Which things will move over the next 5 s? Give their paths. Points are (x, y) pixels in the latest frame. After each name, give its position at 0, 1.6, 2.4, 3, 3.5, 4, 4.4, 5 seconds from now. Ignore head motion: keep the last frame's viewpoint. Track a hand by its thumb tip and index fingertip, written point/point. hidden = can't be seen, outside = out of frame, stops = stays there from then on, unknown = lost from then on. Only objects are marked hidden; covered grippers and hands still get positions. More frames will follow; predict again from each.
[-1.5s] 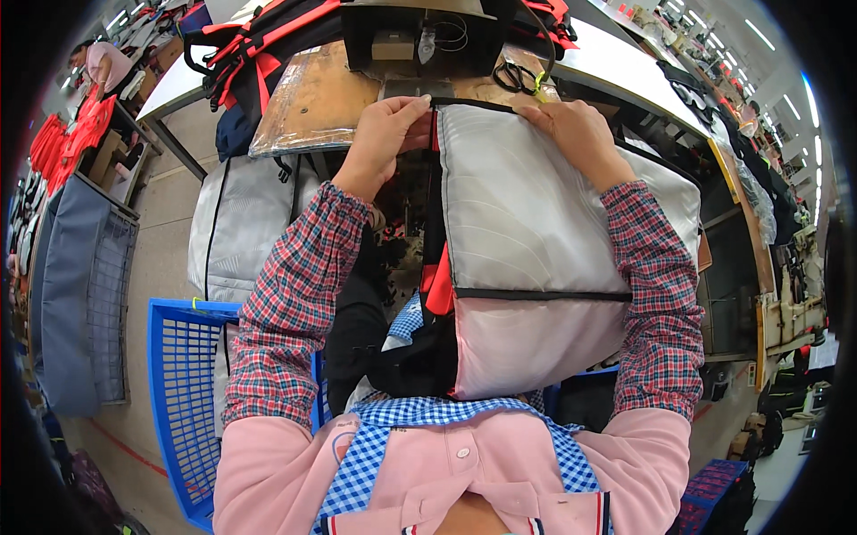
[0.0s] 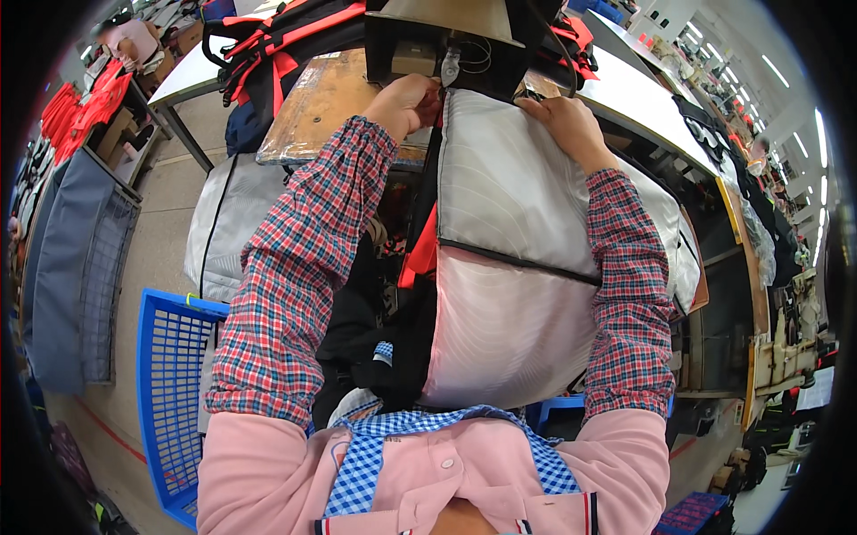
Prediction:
grey inside-out bag with black trim and red panels: (512, 241) (746, 214) (634, 220) stops
left hand: (440, 85)/(437, 88) (700, 208)/(707, 162) (347, 320)/(342, 320) (307, 302)/(307, 299) (264, 396)/(259, 398) (318, 379)/(304, 362) (317, 373)/(309, 366) (214, 408)/(214, 419)

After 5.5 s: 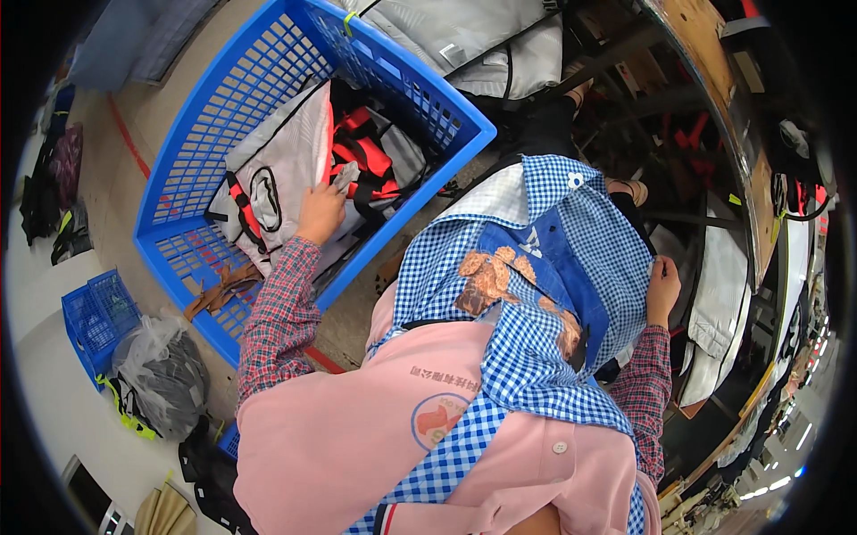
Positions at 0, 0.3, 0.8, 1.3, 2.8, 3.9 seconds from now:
grey inside-out bag with black trim and red panels: (305, 174) (293, 172) (281, 187) (260, 217) (706, 255) (739, 194)
left hand: (342, 209)/(338, 203) (237, 131)/(230, 145) unknown
right hand: (661, 260)/(660, 258) (656, 245)/(656, 243) (454, 40)/outside (466, 193)/(443, 139) (780, 245)/(736, 188) (777, 141)/(770, 142)

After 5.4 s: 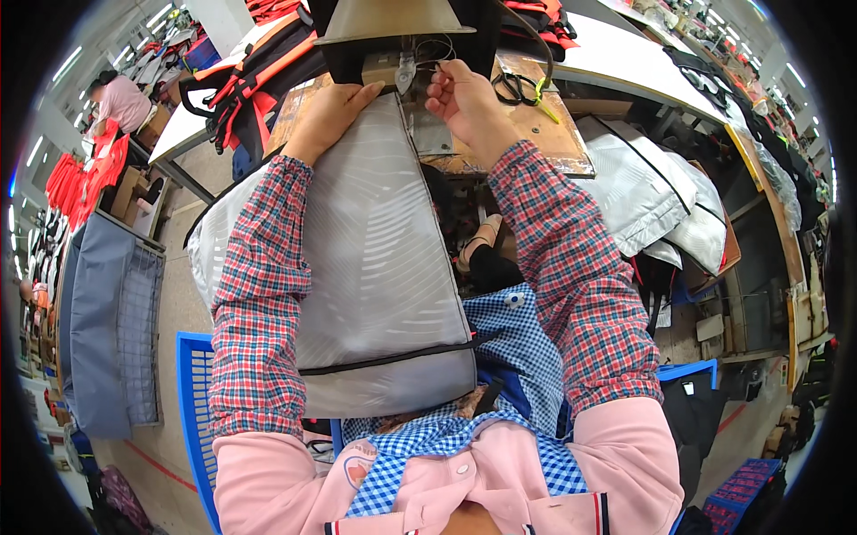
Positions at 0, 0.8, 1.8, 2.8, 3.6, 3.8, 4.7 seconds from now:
grey inside-out bag with black trim and red panels: (368, 261) (333, 370) (350, 296) (362, 254) (366, 255) (366, 254) (369, 392)
left hand: (382, 87)/(362, 102) (247, 277)/(250, 253) (359, 135)/(341, 146) (374, 88)/(353, 106) (372, 82)/(349, 101) (368, 82)/(346, 99) unknown
right hand: (441, 65)/(439, 76) (295, 347)/(294, 338) (438, 159)/(423, 153) (422, 87)/(421, 99) (423, 83)/(423, 93) (442, 71)/(438, 81) (476, 225)/(467, 179)

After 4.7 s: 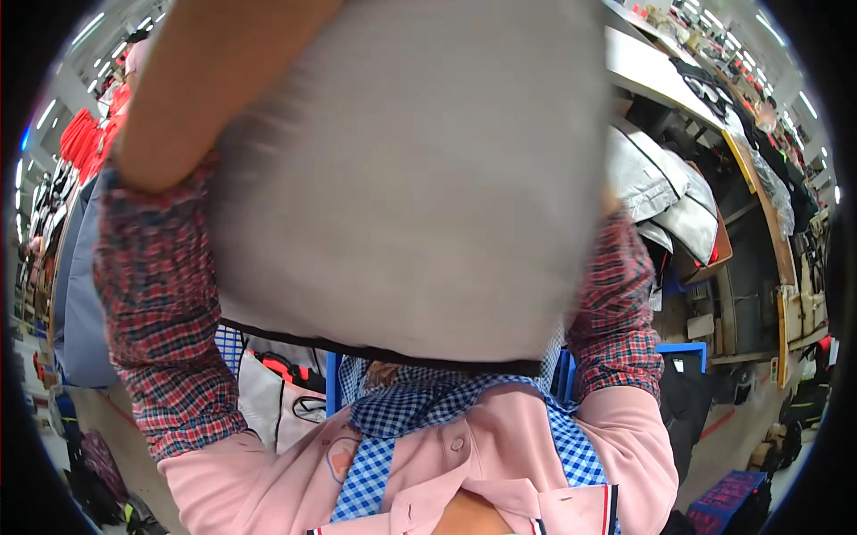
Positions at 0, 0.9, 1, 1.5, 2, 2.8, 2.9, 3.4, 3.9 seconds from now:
grey inside-out bag with black trim and red panels: (408, 187) (532, 291) (531, 287) (501, 279) (493, 220) (485, 203) (485, 202) (493, 211) (534, 263)
left hand: outside (420, 215)/(423, 210) (436, 210)/(440, 204) (411, 163)/(403, 181) (427, 71)/(428, 90) (422, 50)/(426, 58) (424, 49)/(429, 57) (359, 115)/(357, 96) (475, 291)/(508, 282)
right hand: (489, 100)/(484, 79) (721, 249)/(717, 221) (672, 203)/(664, 172) (480, 136)/(503, 157) (474, 90)/(501, 106) (492, 71)/(469, 63) (493, 72)/(470, 63) (477, 82)/(484, 87) (483, 147)/(498, 140)

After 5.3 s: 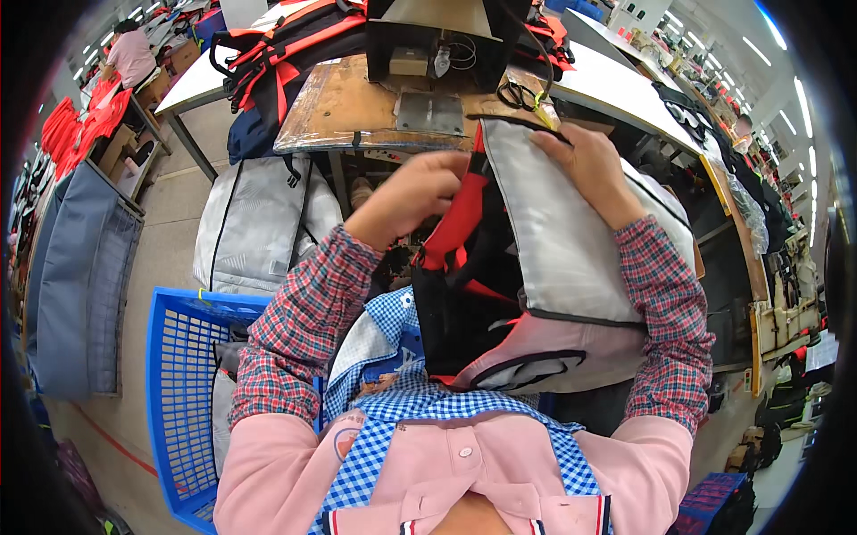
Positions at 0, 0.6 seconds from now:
grey inside-out bag with black trim and red panels: (542, 261) (518, 231)
left hand: (470, 179)/(486, 168) (433, 93)/(436, 100)
right hand: (537, 138)/(562, 145) (492, 105)/(518, 110)

